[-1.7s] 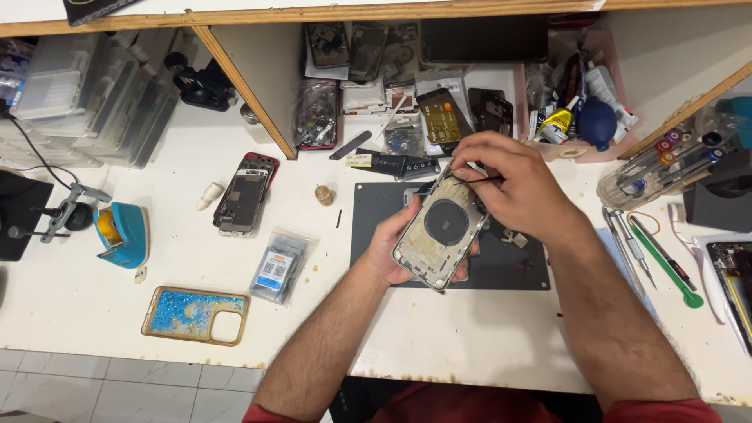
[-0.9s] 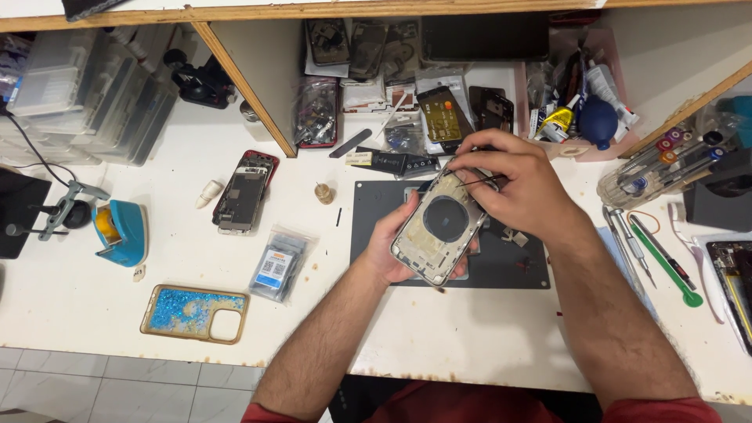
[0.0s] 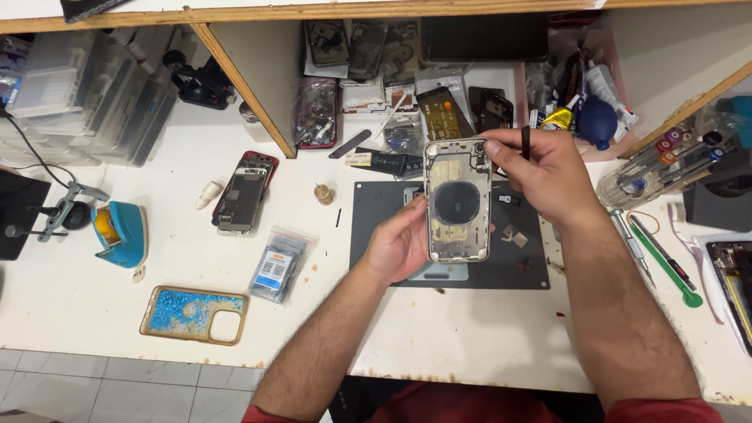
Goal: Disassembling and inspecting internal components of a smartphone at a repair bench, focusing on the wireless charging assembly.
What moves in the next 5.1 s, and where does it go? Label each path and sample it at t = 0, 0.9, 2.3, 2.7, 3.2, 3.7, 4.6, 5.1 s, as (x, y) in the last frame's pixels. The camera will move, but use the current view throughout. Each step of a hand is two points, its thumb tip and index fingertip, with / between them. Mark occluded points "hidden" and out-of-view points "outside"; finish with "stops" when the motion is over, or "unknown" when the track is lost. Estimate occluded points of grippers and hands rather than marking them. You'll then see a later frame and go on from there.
white phone housing with charging coil: (457, 201) (444, 201) (428, 192) (416, 195) (403, 213) stops
thin black spudger: (525, 143) (527, 149) (499, 154) (480, 160) (465, 187) (467, 192) (469, 186) (472, 187)
left hand: (429, 204)/(464, 183) (422, 193)/(440, 174) (408, 194)/(398, 166) (419, 195)/(400, 165) (414, 184)/(391, 183) stops
right hand: (492, 147)/(486, 134) (479, 168)/(476, 133) (458, 175)/(455, 138) (444, 186)/(441, 161) (430, 202)/(425, 183) stops

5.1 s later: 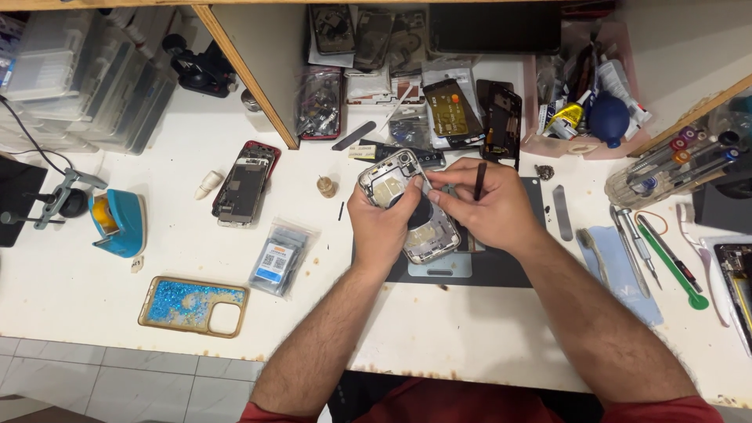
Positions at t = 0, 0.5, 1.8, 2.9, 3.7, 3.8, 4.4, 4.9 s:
white phone housing with charging coil: (409, 207) (410, 209) (438, 191) (460, 215) (458, 215) stops
thin black spudger: (479, 182) (479, 180) (503, 161) (467, 204) (466, 202) (466, 202) (462, 200) (459, 203)
left hand: (423, 180)/(400, 175) (423, 182)/(401, 175) (404, 180)/(404, 174) (433, 202)/(444, 192) stops
right hand: (437, 195)/(430, 174) (437, 197)/(431, 176) (470, 187)/(461, 162) (467, 176)/(447, 173) (468, 175)/(449, 175) (468, 175)/(450, 175) (474, 178)/(451, 172) (473, 179)/(453, 174)

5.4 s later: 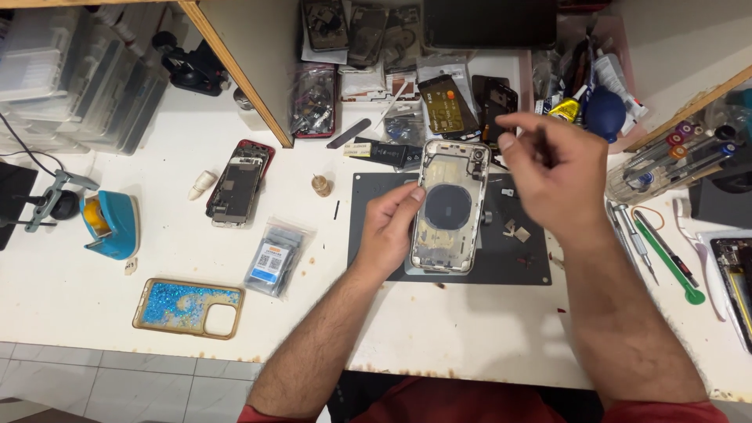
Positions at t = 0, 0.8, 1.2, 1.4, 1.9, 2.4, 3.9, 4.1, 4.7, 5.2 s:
white phone housing with charging coil: (449, 207) (445, 190) (445, 189) (444, 189) (445, 190) (449, 192) (450, 195) (450, 194) (445, 191) (436, 191)
thin black spudger: (543, 147) (513, 142) (505, 142) (514, 140) (507, 142) (503, 144) (499, 149) (499, 147) (502, 147) (501, 153)
left hand: (415, 192)/(433, 183) (416, 185)/(431, 174) (423, 188)/(433, 171) (417, 189)/(427, 172) (422, 195)/(426, 174) (435, 201)/(430, 173) (429, 198)/(431, 176) (427, 196)/(431, 175) (425, 196)/(430, 176) (410, 182)/(416, 161)
right hand: (504, 140)/(495, 124) (479, 164)/(476, 135) (472, 173)/(474, 130) (483, 163)/(479, 132) (481, 164)/(472, 143) (478, 165)/(469, 145) (471, 168)/(471, 155) (470, 167)/(473, 155) (470, 166)/(469, 153) (471, 181)/(464, 154)

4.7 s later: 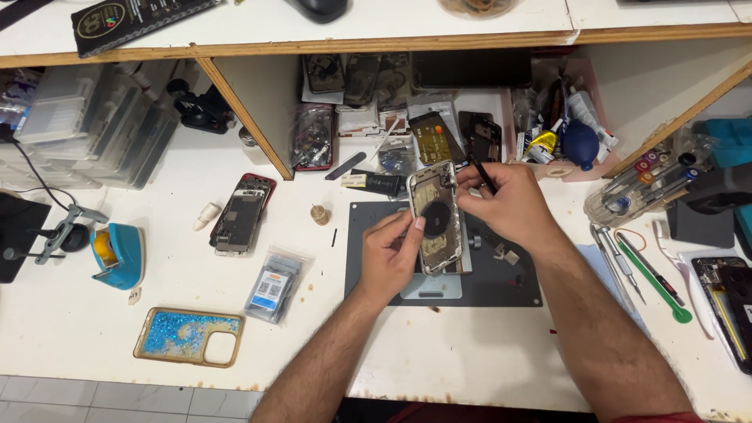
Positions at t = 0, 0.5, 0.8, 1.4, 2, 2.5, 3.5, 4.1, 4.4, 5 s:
white phone housing with charging coil: (435, 217) (426, 217) (408, 229) (403, 233) (403, 232) (399, 228) (415, 231) (417, 231) stops
thin black spudger: (484, 176) (483, 182) (467, 196) (461, 204) (459, 205) (449, 212) (552, 198) (546, 199) (545, 197) hidden
flat metal pry tool: hidden hidden hidden hidden hidden hidden (545, 233) (532, 217) (524, 207) (503, 180)
left hand: (416, 222)/(420, 204) (401, 209)/(407, 190) (412, 214)/(393, 191) (419, 216)/(392, 205) (417, 217)/(391, 204) (416, 211)/(390, 203) (414, 219)/(402, 192) (417, 224)/(402, 191) (422, 225)/(408, 194) (421, 221)/(403, 187)
right hand: (456, 194)/(455, 182) (457, 207)/(450, 183) (440, 220)/(433, 197) (433, 227)/(426, 206) (433, 226)/(427, 207) (422, 218)/(421, 201) (560, 214)/(557, 211) (543, 225)/(546, 212) (546, 227)/(546, 213) (491, 186)/(486, 158)

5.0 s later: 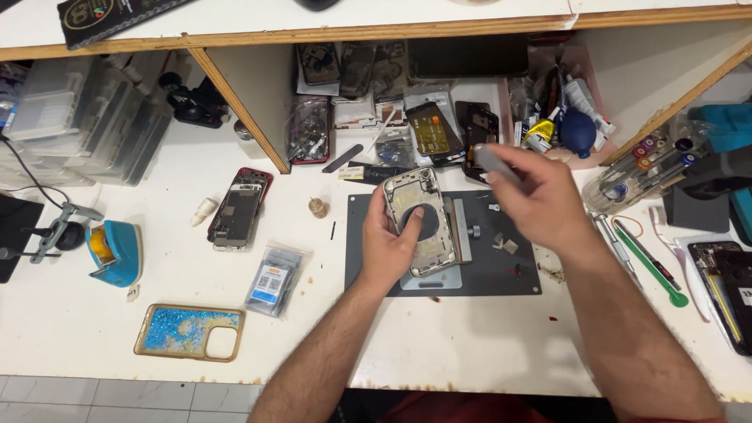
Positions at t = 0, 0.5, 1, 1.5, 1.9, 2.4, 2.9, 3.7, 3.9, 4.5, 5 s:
flat metal pry tool: (501, 168) (490, 182) (474, 202) (473, 205) (471, 214) (475, 205) (472, 210) (473, 226) (470, 226) (452, 234) (469, 220)
left hand: (420, 211)/(400, 178) (422, 211)/(401, 176) (423, 211)/(400, 176) (423, 212)/(402, 177) (425, 212)/(402, 178) (424, 212)/(401, 177) (420, 213)/(402, 179) (435, 215)/(407, 191) (435, 214)/(408, 191) (435, 213)/(407, 194) (429, 215)/(410, 195)
right hand: (489, 174)/(483, 146) (468, 177)/(479, 162) (469, 192)/(460, 191) (464, 194)/(457, 193) (458, 199)/(452, 196) (465, 195)/(459, 191) (463, 199)/(457, 193) (460, 210)/(453, 206) (455, 213)/(450, 208) (444, 221)/(440, 209) (456, 207)/(452, 197)

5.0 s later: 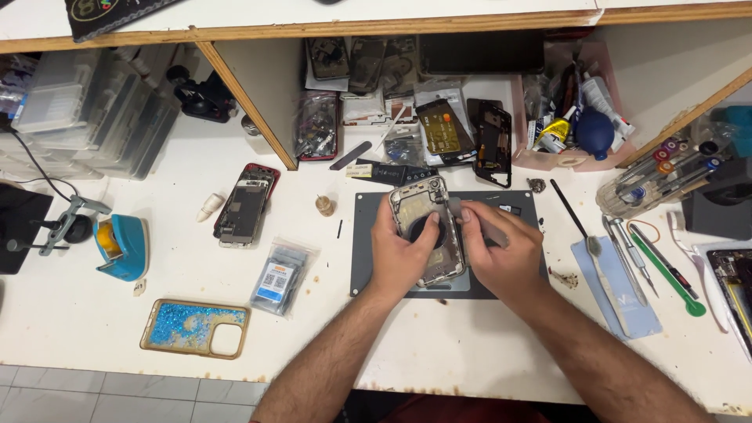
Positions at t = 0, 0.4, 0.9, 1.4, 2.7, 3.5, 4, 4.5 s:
right hand: (467, 209)/(463, 200) (471, 209)/(465, 202) (473, 207)/(465, 200) (468, 205)/(463, 197) (462, 216)/(467, 195) (453, 217)/(453, 205) stops

